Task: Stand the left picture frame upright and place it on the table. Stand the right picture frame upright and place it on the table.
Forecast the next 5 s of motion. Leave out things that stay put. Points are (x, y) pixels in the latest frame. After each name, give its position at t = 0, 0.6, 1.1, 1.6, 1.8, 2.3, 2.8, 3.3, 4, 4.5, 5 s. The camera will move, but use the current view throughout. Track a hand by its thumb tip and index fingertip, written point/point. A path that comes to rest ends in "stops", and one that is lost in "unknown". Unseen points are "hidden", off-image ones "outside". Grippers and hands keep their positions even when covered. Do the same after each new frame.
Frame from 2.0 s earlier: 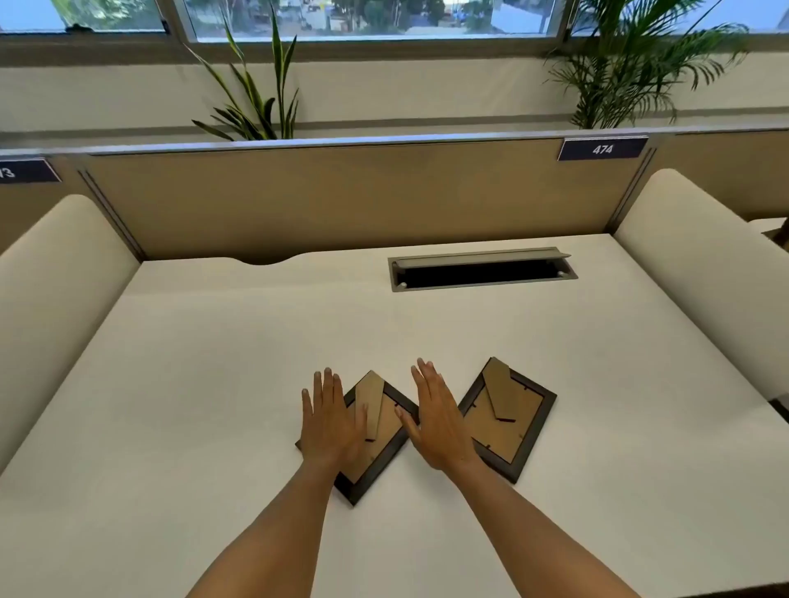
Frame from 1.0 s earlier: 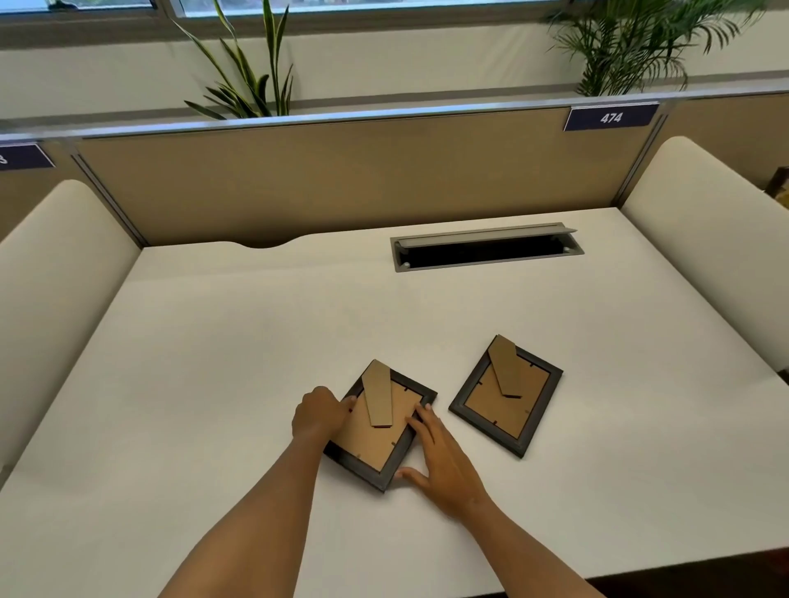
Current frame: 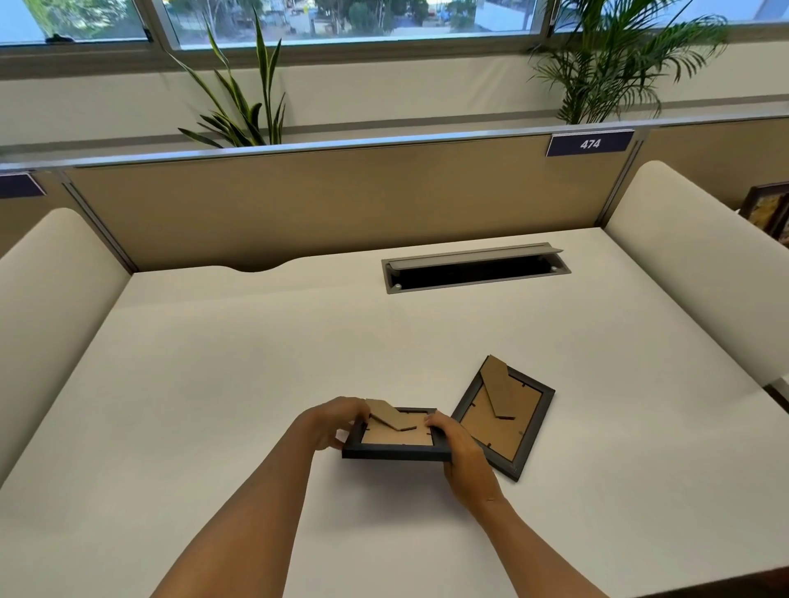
black picture frame with birthday print: (397, 433) (394, 415) (400, 397) (395, 379) (383, 374) (378, 367) (377, 360) stops
brown picture frame with flower print: (502, 417) (502, 417) (502, 417) (502, 417) (502, 417) (502, 417) (502, 417) (502, 417) (501, 415) (499, 422) (495, 402)
left hand: (364, 423)/(374, 418) (370, 399)/(380, 367) (348, 388)/(365, 368) (368, 399)/(362, 379) (359, 389)/(357, 379) (357, 390)/(347, 368) (367, 392)/(334, 361) (437, 410)/(432, 364) (466, 454)/(460, 406) (452, 452)/(464, 415) (474, 400)/(472, 384)
right hand: (449, 449)/(429, 420) (436, 426)/(426, 409) (434, 399)/(425, 392) (428, 375)/(417, 357) (416, 376)/(410, 364) (406, 394)/(414, 359) (400, 400)/(418, 357) (483, 398)/(498, 373) (491, 396)/(512, 376) (502, 378)/(500, 370) (505, 373)/(500, 363)

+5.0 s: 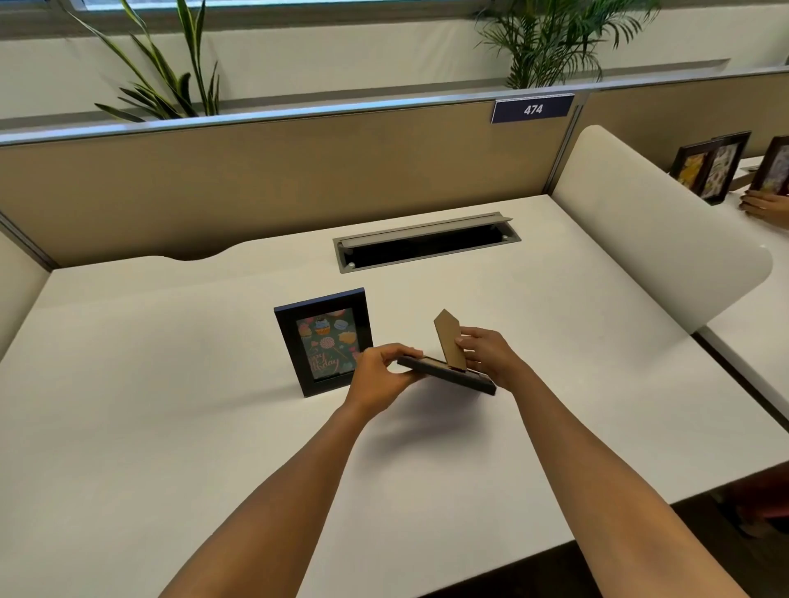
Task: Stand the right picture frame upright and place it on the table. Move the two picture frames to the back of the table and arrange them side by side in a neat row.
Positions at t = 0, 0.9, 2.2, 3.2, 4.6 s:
black picture frame with birthday print: (328, 343) (328, 343) (328, 343) (328, 343) (267, 305)
brown picture frame with flower print: (448, 372) (455, 355) (427, 325) stops
left hand: (428, 372)/(425, 356) (424, 341)/(425, 327) (396, 370)/(388, 349) (319, 382)/(291, 373) (248, 331)/(234, 324)
right hand: (458, 343)/(454, 334) (472, 387)/(474, 366) (448, 355)/(455, 338) (370, 405)/(377, 370) (306, 366)/(315, 330)

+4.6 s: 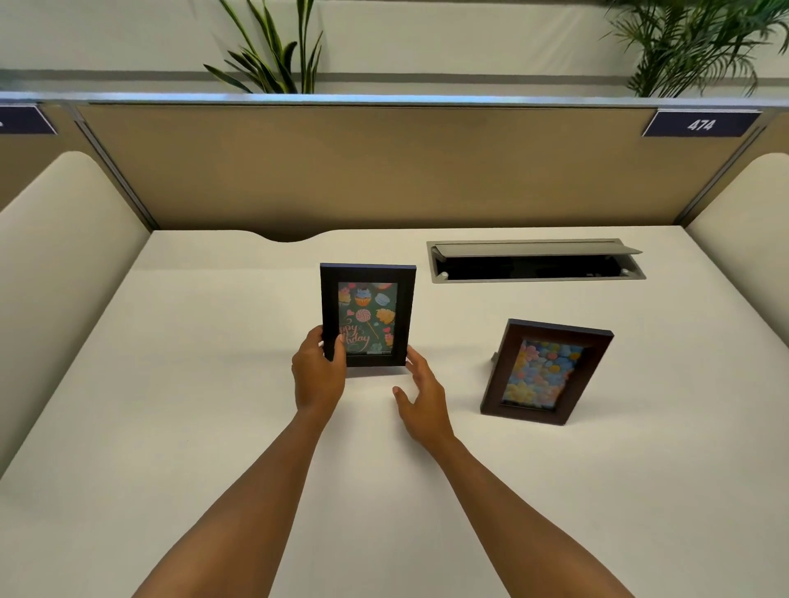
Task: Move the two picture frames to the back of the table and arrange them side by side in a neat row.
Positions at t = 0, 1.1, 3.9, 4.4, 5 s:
black picture frame with birthday print: (366, 317) (303, 255) (296, 252) stops
brown picture frame with flower print: (542, 374) (542, 374) (445, 272) (389, 249) (386, 246)
left hand: (340, 339)/(325, 327) (285, 275)/(277, 274) (412, 279)/(409, 261) (366, 257)/(362, 244) (369, 259)/(359, 238)
right hand: (394, 389)/(408, 349) (350, 386)/(384, 336) (354, 383)/(389, 335) stops

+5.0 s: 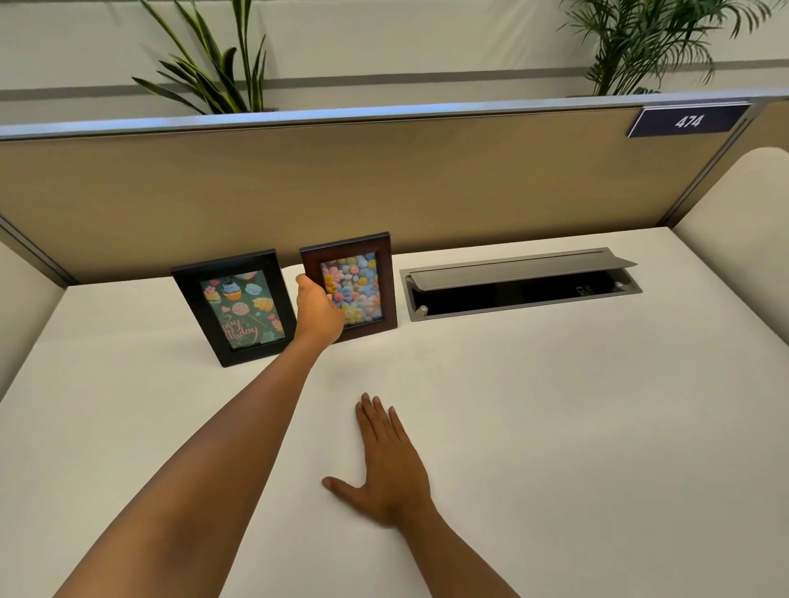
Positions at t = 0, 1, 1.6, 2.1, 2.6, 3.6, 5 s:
left hand: (334, 305)/(318, 281) (300, 359)/(215, 370) (303, 342)/(210, 355) (298, 344)/(215, 349) (295, 344)/(216, 348) (294, 346)/(216, 348) (229, 342)/(217, 335)
right hand: (325, 470)/(361, 399) (335, 375)/(396, 336) (326, 334)/(392, 302) (322, 335)/(391, 301) (324, 335)/(389, 301) (324, 335)/(388, 302) (346, 380)/(394, 345)

